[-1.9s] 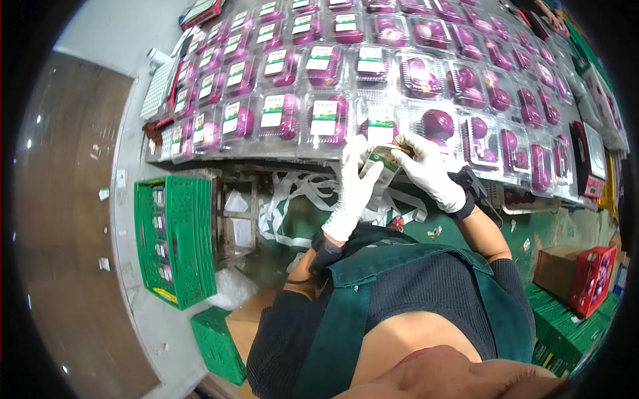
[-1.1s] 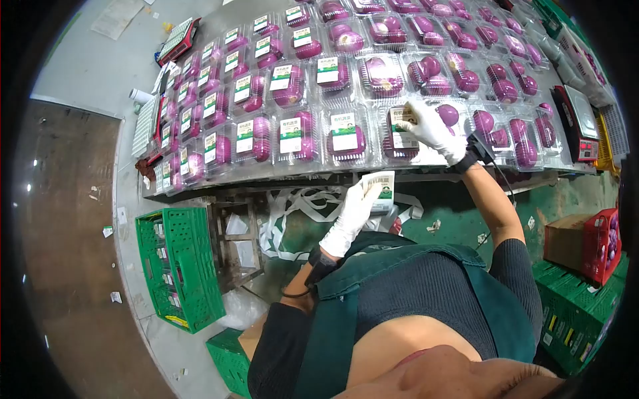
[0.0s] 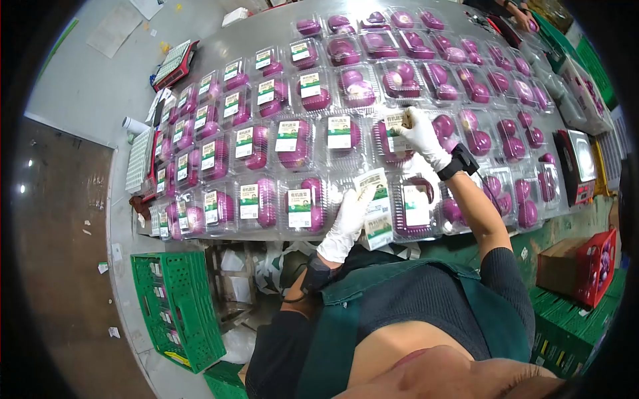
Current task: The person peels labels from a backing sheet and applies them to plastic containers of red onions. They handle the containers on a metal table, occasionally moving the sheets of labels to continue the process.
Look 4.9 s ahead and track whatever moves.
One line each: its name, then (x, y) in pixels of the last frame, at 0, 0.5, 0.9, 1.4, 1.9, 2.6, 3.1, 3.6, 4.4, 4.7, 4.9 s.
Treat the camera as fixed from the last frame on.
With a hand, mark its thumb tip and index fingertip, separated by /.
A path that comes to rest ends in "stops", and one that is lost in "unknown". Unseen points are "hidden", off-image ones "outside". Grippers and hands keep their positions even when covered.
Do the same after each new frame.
strip of labels on backing paper: (375, 209) (403, 200) (364, 179) (364, 164) (340, 148) (370, 156) (364, 144) (364, 138) (423, 190) (398, 183) (391, 180)
green and white label: hidden (408, 147) (360, 76) stops
green and white label: hidden hidden hidden (361, 130) (342, 39) (342, 45) stops
green and white label: hidden hidden hidden hidden hidden (366, 86) (382, 34) (380, 39) stops
green and white label: hidden hidden hidden hidden hidden hidden hidden hidden (434, 89) (409, 71) (400, 74)
left hand: (374, 190)/(378, 181) (387, 180)/(387, 184) (352, 140)/(357, 135) (351, 124)/(358, 134) (333, 108)/(339, 106) (357, 119)/(356, 125) (361, 111)/(364, 110) (358, 106)/(360, 108) (422, 170)/(424, 172) (395, 161)/(399, 160) (384, 156)/(390, 158)
right hand: (396, 128)/(406, 119) (416, 135)/(411, 137) (355, 72)/(359, 62) (363, 109)/(362, 109) (337, 36)/(340, 28) (369, 70)/(367, 75) (379, 32)/(383, 26) (371, 73)/(366, 69) (449, 78)/(447, 78) (409, 66)/(417, 62) (398, 69)/(408, 60)

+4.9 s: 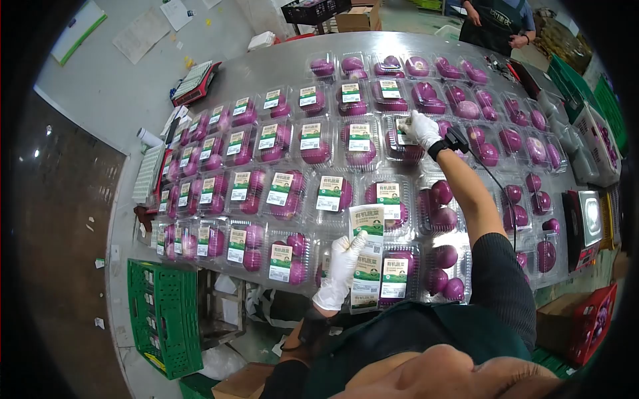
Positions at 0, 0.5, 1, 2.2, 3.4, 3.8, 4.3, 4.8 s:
strip of labels on backing paper: (366, 257) (413, 302) (458, 334) (446, 357) (439, 366) (453, 392) (476, 361) (522, 354)
green and white label: hidden (398, 256) (441, 294) (442, 202) stops
green and white label: hidden hidden hidden (467, 322) (450, 272) stops
green and white label: hidden hidden hidden hidden (464, 340) (510, 289) (493, 270) (493, 270)
left hand: (363, 232)/(370, 234) (416, 267)/(415, 256) (468, 331)/(465, 312) (455, 349)/(456, 341) (444, 356)/(434, 347) (451, 387)/(456, 381) (476, 358)/(475, 359) (526, 354)/(527, 344)
right hand: (402, 126)/(415, 117) (425, 262)/(423, 253) (481, 315)/(481, 309) (483, 309)/(479, 305) (481, 333)/(479, 331) (521, 287)/(522, 282) (517, 284)/(521, 272) (560, 308)/(559, 302)

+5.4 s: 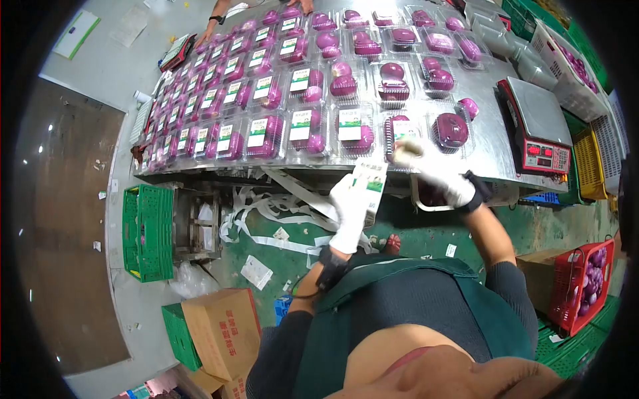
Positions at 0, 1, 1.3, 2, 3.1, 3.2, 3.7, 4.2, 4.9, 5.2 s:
strip of labels on backing paper: (369, 190) (387, 172) (366, 165) (308, 116) (354, 108) (354, 107) (356, 100) (367, 117) (392, 132) (381, 112)
green and white label: hidden hidden (368, 147) (344, 70) stops
green and white label: hidden hidden hidden hidden (352, 97) (353, 95) (357, 95) (391, 71) stops
green and white label: hidden hidden hidden hidden hidden hidden hidden hidden (435, 43) (435, 67)
left hand: (365, 177)/(367, 185) (383, 160)/(384, 165) (351, 154)/(334, 133) (305, 97)/(309, 105) (353, 97)/(352, 87) (349, 90)/(352, 85) (366, 97)/(356, 83) (359, 105)/(362, 104) (396, 119)/(401, 117) (379, 99)/(383, 96)
right hand: (398, 159)/(398, 151) (413, 151)/(410, 146) (373, 132)/(372, 128) (333, 58)/(341, 53) (357, 91)/(358, 89) (356, 87)/(356, 85) (380, 82)/(380, 78) (392, 67)/(401, 60) (439, 32)/(437, 33) (432, 62)/(441, 56)

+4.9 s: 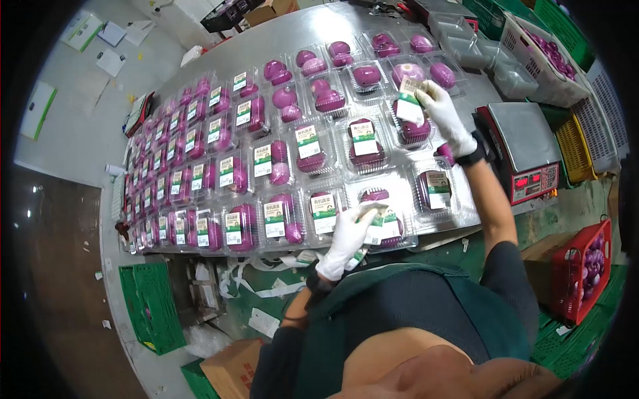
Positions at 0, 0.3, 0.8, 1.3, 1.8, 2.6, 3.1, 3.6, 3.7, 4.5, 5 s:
strip of labels on backing paper: (369, 227) (355, 220) (346, 213) (263, 200) (283, 180) (310, 182) (264, 184) (290, 145) (315, 160) (317, 164) (379, 167)
green and white label: (408, 102) (408, 115) stops
green and white label: hidden hidden (340, 178) (275, 96) (281, 100) stops
green and white label: hidden hidden hidden hidden (282, 150) (309, 107) (321, 89) stops
green and white label: hidden hidden hidden hidden hidden hidden hidden hidden (320, 136) (365, 74) (365, 73)
left hand: (373, 212)/(378, 206) (351, 205)/(355, 196) (333, 198)/(329, 197) (250, 172)/(254, 163) (270, 145)/(273, 160) (284, 138)/(286, 127) (253, 153)/(254, 145) (281, 117)/(286, 124) (304, 121)/(310, 129) (313, 126)/(315, 120) (371, 163)/(362, 164)
right hand: (413, 88)/(410, 87) (404, 112)/(413, 101) (348, 163)/(345, 163) (273, 94)/(281, 85) (277, 144)/(280, 145) (458, 30)/(450, 14) (316, 84)/(320, 78) (303, 105)/(305, 98) (311, 113)/(313, 116) (366, 64)/(373, 53) (384, 102)/(382, 106)

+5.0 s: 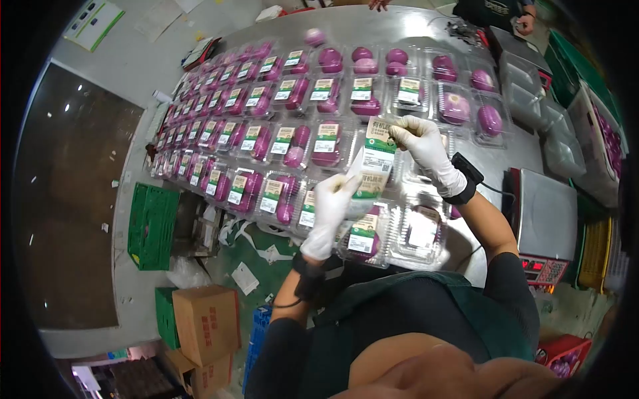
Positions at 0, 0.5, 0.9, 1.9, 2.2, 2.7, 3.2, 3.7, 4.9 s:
strip of labels on backing paper: (367, 190) (351, 218) (368, 205) (387, 185) (374, 190) (326, 200) (279, 158) (262, 136) (262, 160)
green and white label: (378, 148) (461, 97) (455, 99) stops
green and white label: hidden hidden hidden hidden hidden (335, 146) (278, 96) (327, 49) (326, 54)
left hand: (360, 184)/(353, 181) (343, 193)/(352, 187) (362, 175)/(365, 167) (379, 148)/(381, 148) (367, 147)/(365, 149) (330, 136)/(330, 123) (262, 121)/(270, 109) (265, 104)/(272, 103) (254, 109)/(264, 94)
right hand: (391, 131)/(389, 133) (461, 91)/(468, 89) (455, 90)/(466, 88) (497, 101)/(502, 100) (502, 98)/(509, 95) (337, 139)/(337, 124) (289, 79)/(288, 79) (328, 46)/(335, 44) (406, 244)/(419, 223)

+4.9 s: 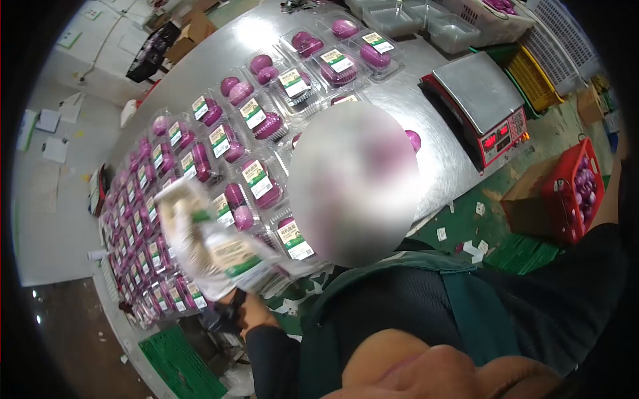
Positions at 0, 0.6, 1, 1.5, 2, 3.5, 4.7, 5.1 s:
strip of labels on backing paper: (230, 249) (394, 217) (372, 198) (286, 173) (256, 182) (264, 146) (271, 167) (277, 177)
green and white label: hidden hidden (361, 162) (239, 102) (225, 78) (228, 84) stops
green and white label: hidden hidden hidden hidden hidden (259, 126) (261, 59) (261, 59)
left hand: (181, 207)/(178, 185) (393, 208)/(396, 204) (359, 148)/(359, 148) (249, 121)/(250, 114) (240, 145)/(241, 141) (245, 131)/(251, 143) (256, 131)/(257, 124) (247, 158)/(249, 160)
right hand: (408, 209)/(402, 183) (421, 186)/(413, 176) (369, 138)/(364, 141) (238, 82)/(234, 80) (220, 70)/(227, 71) (241, 112)/(243, 115) (248, 102)/(245, 100) (255, 150)/(263, 151)

